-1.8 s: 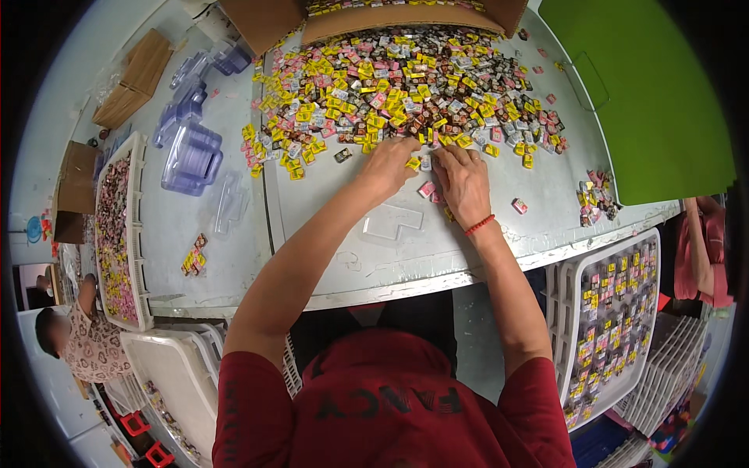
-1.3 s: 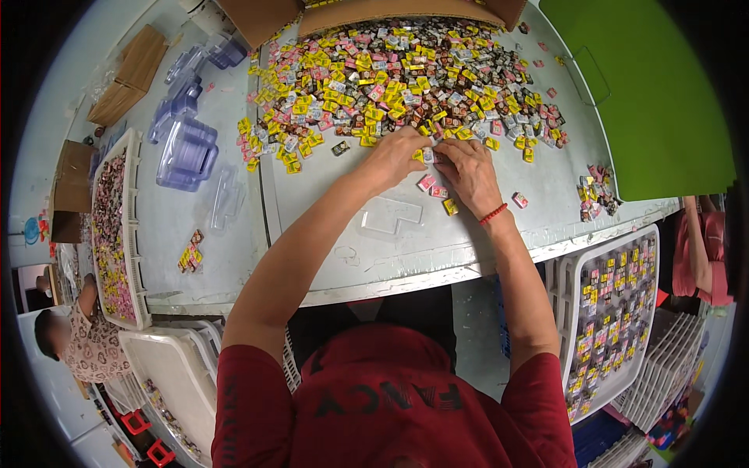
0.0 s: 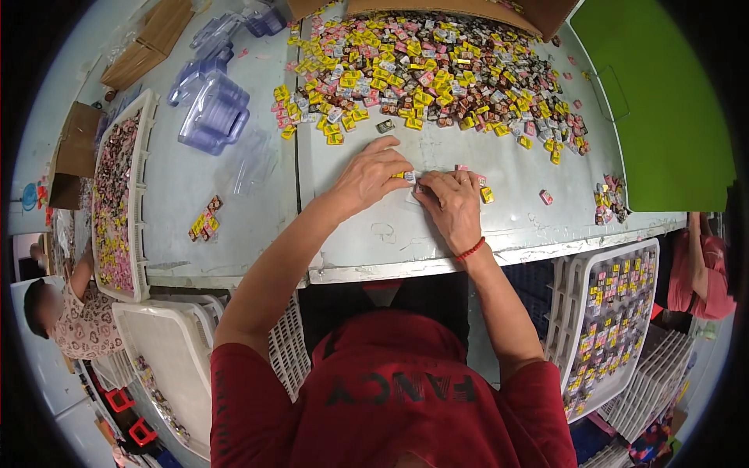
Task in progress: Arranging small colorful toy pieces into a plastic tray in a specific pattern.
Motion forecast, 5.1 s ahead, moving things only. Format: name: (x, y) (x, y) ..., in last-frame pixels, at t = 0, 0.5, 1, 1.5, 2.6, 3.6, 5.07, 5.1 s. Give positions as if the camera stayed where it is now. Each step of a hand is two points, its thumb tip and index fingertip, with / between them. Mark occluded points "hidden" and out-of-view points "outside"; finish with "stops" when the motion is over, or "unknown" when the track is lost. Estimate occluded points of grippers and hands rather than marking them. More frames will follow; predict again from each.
yellow toy piece: (399, 175) (401, 174) (403, 173) (406, 174) (387, 204) (387, 204) hidden hidden
white toy piece: (410, 177) (413, 177) (411, 177) hidden (397, 204) (397, 204) hidden hidden
pink toy piece: hidden hidden hidden (425, 175) (421, 210) stops
brown toy piece: hidden hidden hidden hidden hidden (455, 148) (430, 205) (431, 205)
left hand: (405, 184)/(407, 166) (407, 187)/(411, 173) (398, 188)/(405, 177) (403, 202)/(408, 177) (428, 152)/(434, 131) (437, 153)/(441, 138) (413, 207)/(411, 200) (412, 207)/(411, 200)
right hand: (420, 193)/(425, 182) (421, 187)/(427, 176) (418, 188)/(423, 181) (429, 193)/(423, 175) (455, 152)/(455, 137) (457, 153)/(460, 142) (423, 214)/(433, 196) (424, 213)/(434, 195)

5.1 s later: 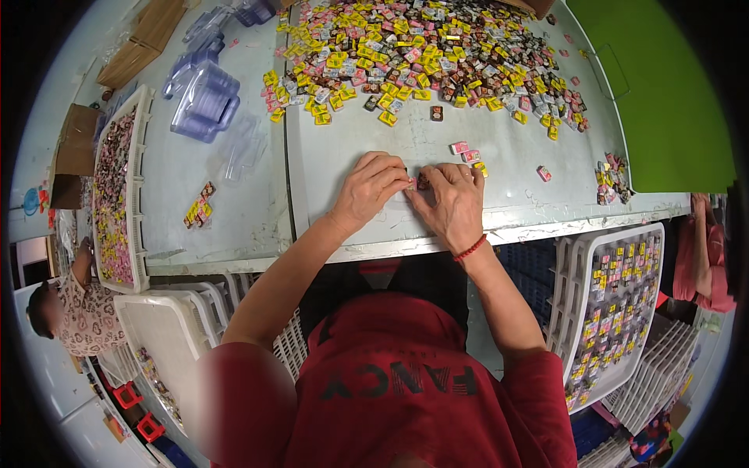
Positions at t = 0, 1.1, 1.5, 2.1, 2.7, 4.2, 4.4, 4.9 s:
pink toy piece: (411, 185) (419, 177) (422, 175) hidden hidden (403, 182) stops
pink toy piece: (472, 156) (472, 156) (472, 156) (472, 156) (469, 157) (426, 180) stops
yellow toy piece: (481, 168) (481, 168) (481, 168) (481, 168) (481, 168) hidden (454, 175) (434, 177)
left hand: (404, 185)/(402, 177) (401, 188)/(404, 179) (403, 193)/(407, 175) (416, 183)/(421, 171) (431, 199)/(438, 160) (418, 215)/(419, 157) (423, 214)/(425, 169) (418, 208)/(427, 168)
right hand: (416, 190)/(425, 172) (417, 188)/(425, 173) (432, 191)/(437, 175) (434, 181)/(434, 168) (472, 170)/(476, 154) (481, 173)/(484, 157) (460, 182)/(461, 171) (438, 183)/(440, 173)

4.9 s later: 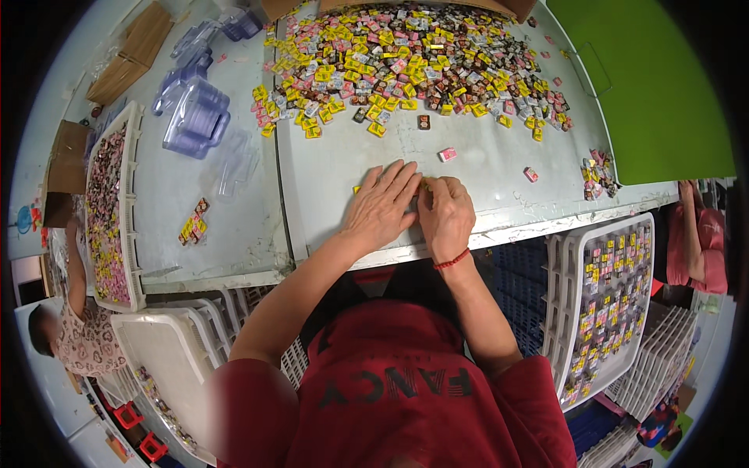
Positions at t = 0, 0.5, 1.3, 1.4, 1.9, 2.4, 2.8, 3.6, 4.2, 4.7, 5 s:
brown toy piece: (424, 122) (424, 122) (416, 147) (416, 147) (426, 153) (414, 129) (431, 133) hidden hidden hidden hidden
pink toy piece: hidden hidden (453, 133) (453, 133) (457, 140) (469, 155) (455, 143) (409, 206) (405, 205) (402, 207) (401, 208)
yellow toy piece: hidden hidden (436, 131) (436, 131) (436, 131) (436, 131) (442, 137) (397, 208) (397, 204) hidden hidden
left hand: (409, 216)/(415, 176) (411, 221)/(416, 174) (417, 156)/(422, 144) (416, 157)/(421, 144) (426, 163)/(432, 147) (416, 141)/(423, 124) (432, 144)/(446, 126) (395, 219)/(396, 204) (393, 219)/(394, 207) (402, 234)/(404, 200) (402, 236)/(403, 200)
right hand: (427, 190)/(428, 181) (414, 210)/(429, 183) (467, 141)/(467, 134) (471, 139)/(470, 131) (461, 147)/(460, 134) (473, 164)/(474, 149) (459, 152)/(460, 136) (419, 212)/(416, 197) (411, 212)/(412, 204) (413, 217)/(411, 204) (414, 217)/(413, 204)

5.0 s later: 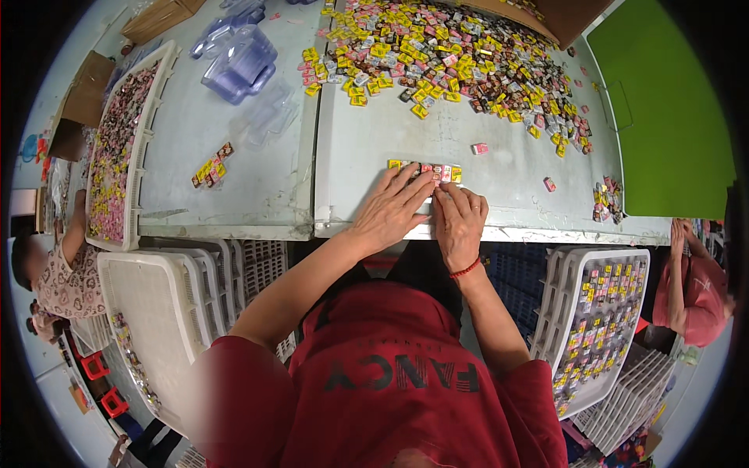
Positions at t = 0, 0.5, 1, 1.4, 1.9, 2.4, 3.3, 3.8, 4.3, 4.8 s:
clear plastic blister tray: (433, 180) (433, 180) (433, 180) (433, 180) (433, 180) (433, 180) (420, 176) (296, 161) (214, 166) (211, 157)
yellow toy piece: (394, 164) (394, 164) (394, 164) hidden hidden hidden (391, 165) (277, 152) (203, 172) hidden
white toy piece: (407, 168) (407, 168) (407, 168) hidden hidden hidden (400, 166) (285, 153) (208, 168) hidden
pink toy piece: (426, 168) (426, 168) (426, 168) (426, 168) hidden hidden (422, 169) (305, 153) (219, 158) hidden
black toy piece: (416, 169) (416, 169) (416, 169) (416, 169) hidden hidden (411, 168) (293, 153) (213, 163) hidden
brown toy piece: (437, 171) (437, 171) (437, 171) hidden hidden hidden (432, 171) (317, 153) (225, 152) hidden
pink toy piece: (446, 173) (446, 173) (446, 173) hidden hidden hidden (442, 173) (326, 153) (231, 148) hidden
yellow toy piece: (456, 174) (456, 174) (456, 174) hidden hidden hidden (453, 174) (337, 153) (237, 142) hidden
brown toy piece: hidden hidden (415, 186) (415, 186) (415, 186) (415, 186) (410, 184) (299, 167) (225, 174) hidden
yellow toy piece: hidden hidden (437, 190) (423, 186) (425, 186) (425, 186) (348, 174) (306, 169) (228, 168) hidden
right hand: (438, 201)/(440, 188) (440, 200)/(441, 188) (459, 187)/(463, 172) (430, 175)/(438, 156) (426, 175)/(431, 162) (432, 170)/(436, 163) (462, 179)/(463, 170) (370, 162)/(367, 159) (361, 177)/(357, 173) (359, 177)/(355, 173)

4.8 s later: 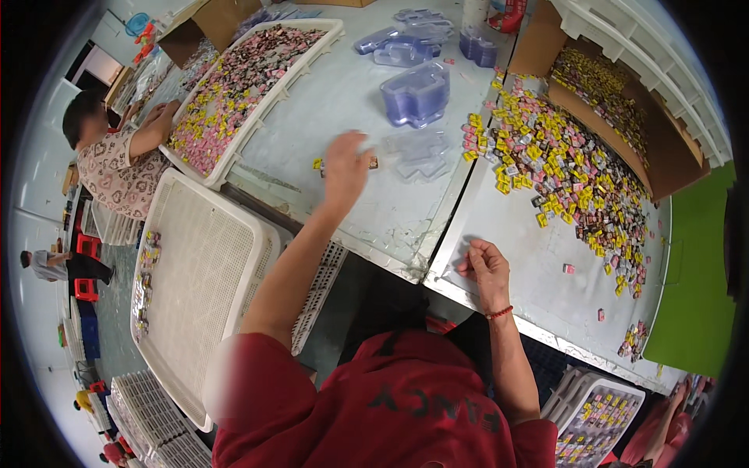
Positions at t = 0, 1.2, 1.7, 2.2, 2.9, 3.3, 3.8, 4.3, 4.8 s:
yellow toy piece: hidden hidden (573, 248) (573, 248) (573, 248) (573, 248) (564, 261) (551, 267) (515, 224)
pink toy piece: (569, 268) (569, 268) (569, 268) (569, 268) (569, 268) (569, 268) (562, 269) (559, 260) (550, 248)
left hand: (370, 152)/(357, 135) (517, 225)/(526, 211) (515, 240)/(524, 230) (512, 231)/(524, 219) (524, 241)/(526, 230) (520, 244)/(531, 227) (523, 271)/(529, 268) (525, 273)/(531, 265) (502, 233)/(502, 222)
right hand: (472, 250)/(468, 244) (551, 249)/(559, 237) (537, 244)/(541, 231) (526, 262)/(532, 250) (549, 260)/(551, 253) (538, 248)/(541, 233) (554, 279)/(563, 265) (555, 265)/(558, 254) (548, 256)/(553, 245)

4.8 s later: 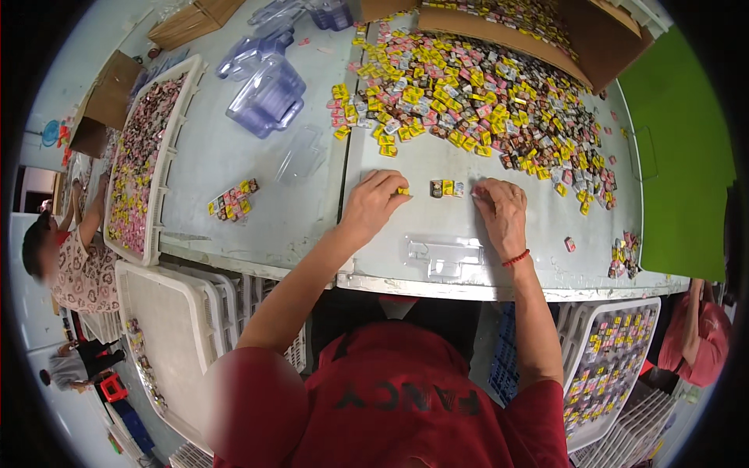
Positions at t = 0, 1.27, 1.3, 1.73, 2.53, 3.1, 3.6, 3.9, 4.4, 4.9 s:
yellow toy piece: (448, 187) (448, 187) (448, 187) (448, 187) (448, 187) (445, 187) (450, 195) (448, 250) stops
yellow toy piece: (403, 190) (420, 190) (420, 190) (420, 190) (420, 190) (426, 188) (427, 211) (427, 224) (428, 247) (425, 246)
black toy piece: (437, 188) (437, 188) (437, 188) (437, 188) (437, 188) (435, 188) (439, 198) (439, 253) stops
white toy piece: (459, 188) (459, 188) (459, 188) (459, 188) (459, 188) (454, 188) (458, 195) (458, 250) stops
pink toy piece: hidden hidden hidden (390, 158) (409, 187) hidden hidden hidden hidden hidden
pink toy piece: hidden hidden hidden (441, 136) (461, 180) (462, 188) (465, 196) (465, 215) (464, 247) (466, 242)
left hand: (412, 196)/(405, 185) (396, 94)/(396, 90) (396, 94)/(395, 89) (389, 157)/(388, 149) (418, 201)/(419, 172) (426, 202)/(432, 176) (436, 208)/(441, 188) (433, 259)/(440, 245) (431, 256)/(431, 241) (434, 261)/(439, 228)
right hand: (480, 199)/(481, 185) (437, 118)/(433, 110) (437, 117)/(433, 109) (450, 142)/(452, 130) (472, 197)/(477, 174) (462, 199)/(461, 175) (465, 205)/(465, 185) (466, 257)/(466, 237) (462, 259)/(468, 241) (437, 278)/(467, 246)

